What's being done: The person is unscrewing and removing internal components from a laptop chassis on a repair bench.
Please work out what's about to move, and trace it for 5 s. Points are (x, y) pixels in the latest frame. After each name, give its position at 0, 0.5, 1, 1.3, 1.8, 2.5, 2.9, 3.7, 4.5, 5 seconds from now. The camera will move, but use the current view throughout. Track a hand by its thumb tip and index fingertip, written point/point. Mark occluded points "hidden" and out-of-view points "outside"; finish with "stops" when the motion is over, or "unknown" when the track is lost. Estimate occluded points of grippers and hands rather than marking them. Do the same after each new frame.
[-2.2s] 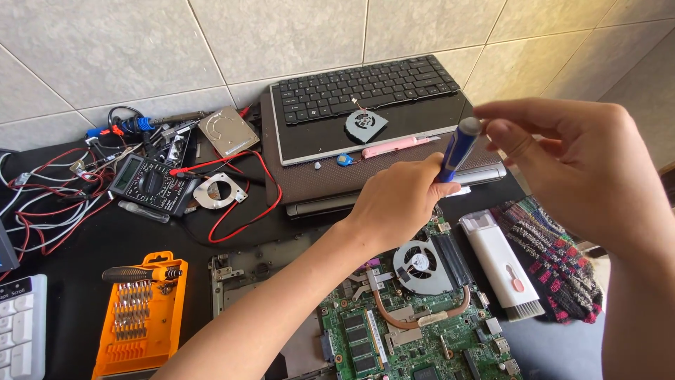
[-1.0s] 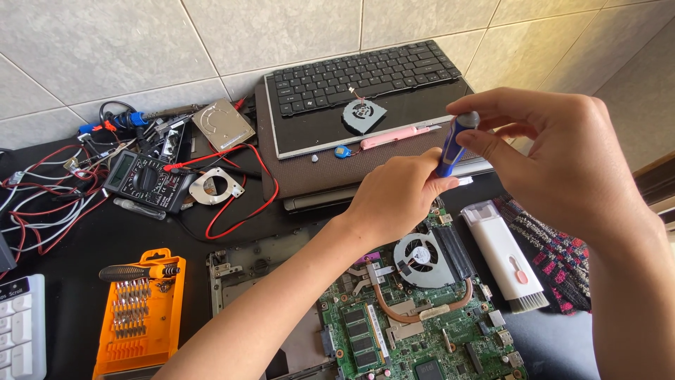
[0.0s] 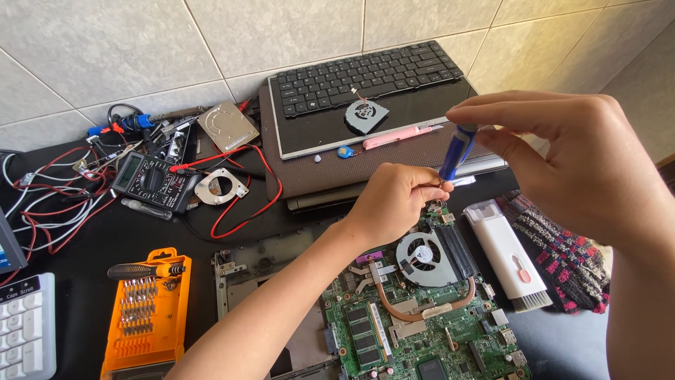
blue and gray screwdriver: (454, 158) (452, 163) (448, 162) (458, 163) (441, 170) (441, 179) (449, 171) (444, 170) (452, 166) (443, 162)
left hand: (445, 193)/(453, 191) (450, 194)/(450, 194) (440, 193)/(448, 199) (453, 192)/(429, 208) (444, 197)/(447, 196) (392, 227)/(371, 246) (361, 300)/(367, 286) (360, 324)/(365, 294) stops
right hand: (490, 138)/(454, 118) (454, 141)/(457, 102) (466, 141)/(436, 122) (440, 140)/(455, 119) (451, 165)/(431, 140) (424, 174)/(475, 175) (439, 189)/(458, 180) (419, 164)/(463, 162) (450, 183)/(450, 179) (428, 183)/(453, 190)

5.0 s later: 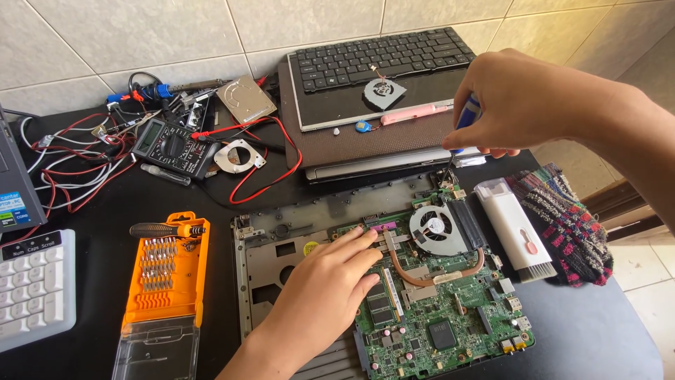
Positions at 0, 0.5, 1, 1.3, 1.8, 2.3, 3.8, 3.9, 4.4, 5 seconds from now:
blue and gray screwdriver: (463, 127) (482, 130) (480, 128) (481, 127) (305, 306) outside outside outside outside (258, 356)
left hand: (375, 279)/(381, 257) (375, 279)/(383, 255) (375, 277)/(382, 254) (379, 298)/(384, 261) (298, 315)/(298, 296) outside outside outside outside (296, 341)/(308, 332)
right hand: (447, 146)/(470, 154) (465, 147)/(482, 135) (467, 141)/(482, 138) (460, 140)/(510, 151) (288, 323)/(332, 309) outside outside outside outside (364, 308)/(357, 291)

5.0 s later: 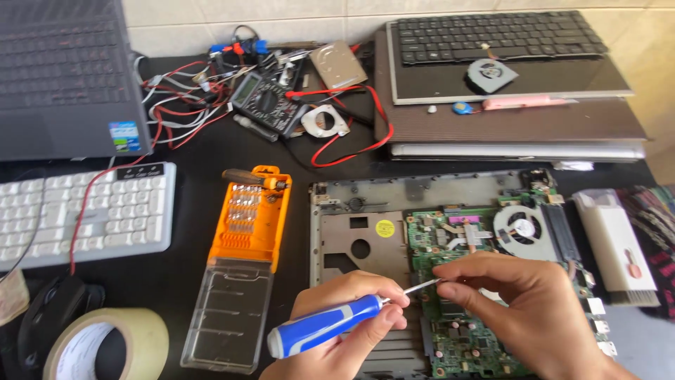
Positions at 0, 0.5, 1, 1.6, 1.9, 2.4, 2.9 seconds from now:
blue and gray screwdriver: (353, 313) (377, 313) (359, 312) (359, 316) (363, 300) (607, 146) (624, 128)
left hand: (394, 309)/(402, 303) (429, 309)/(437, 310) (405, 311)/(414, 304) (404, 315)/(414, 308) (413, 303)/(419, 298) (588, 165)/(571, 181) (617, 150)/(597, 153)
right hand: (442, 294)/(437, 276) (478, 300)/(469, 280) (466, 299)/(460, 266) (463, 303)/(456, 264) (465, 304)/(457, 261) (555, 193)/(564, 193) (559, 181)/(570, 178)

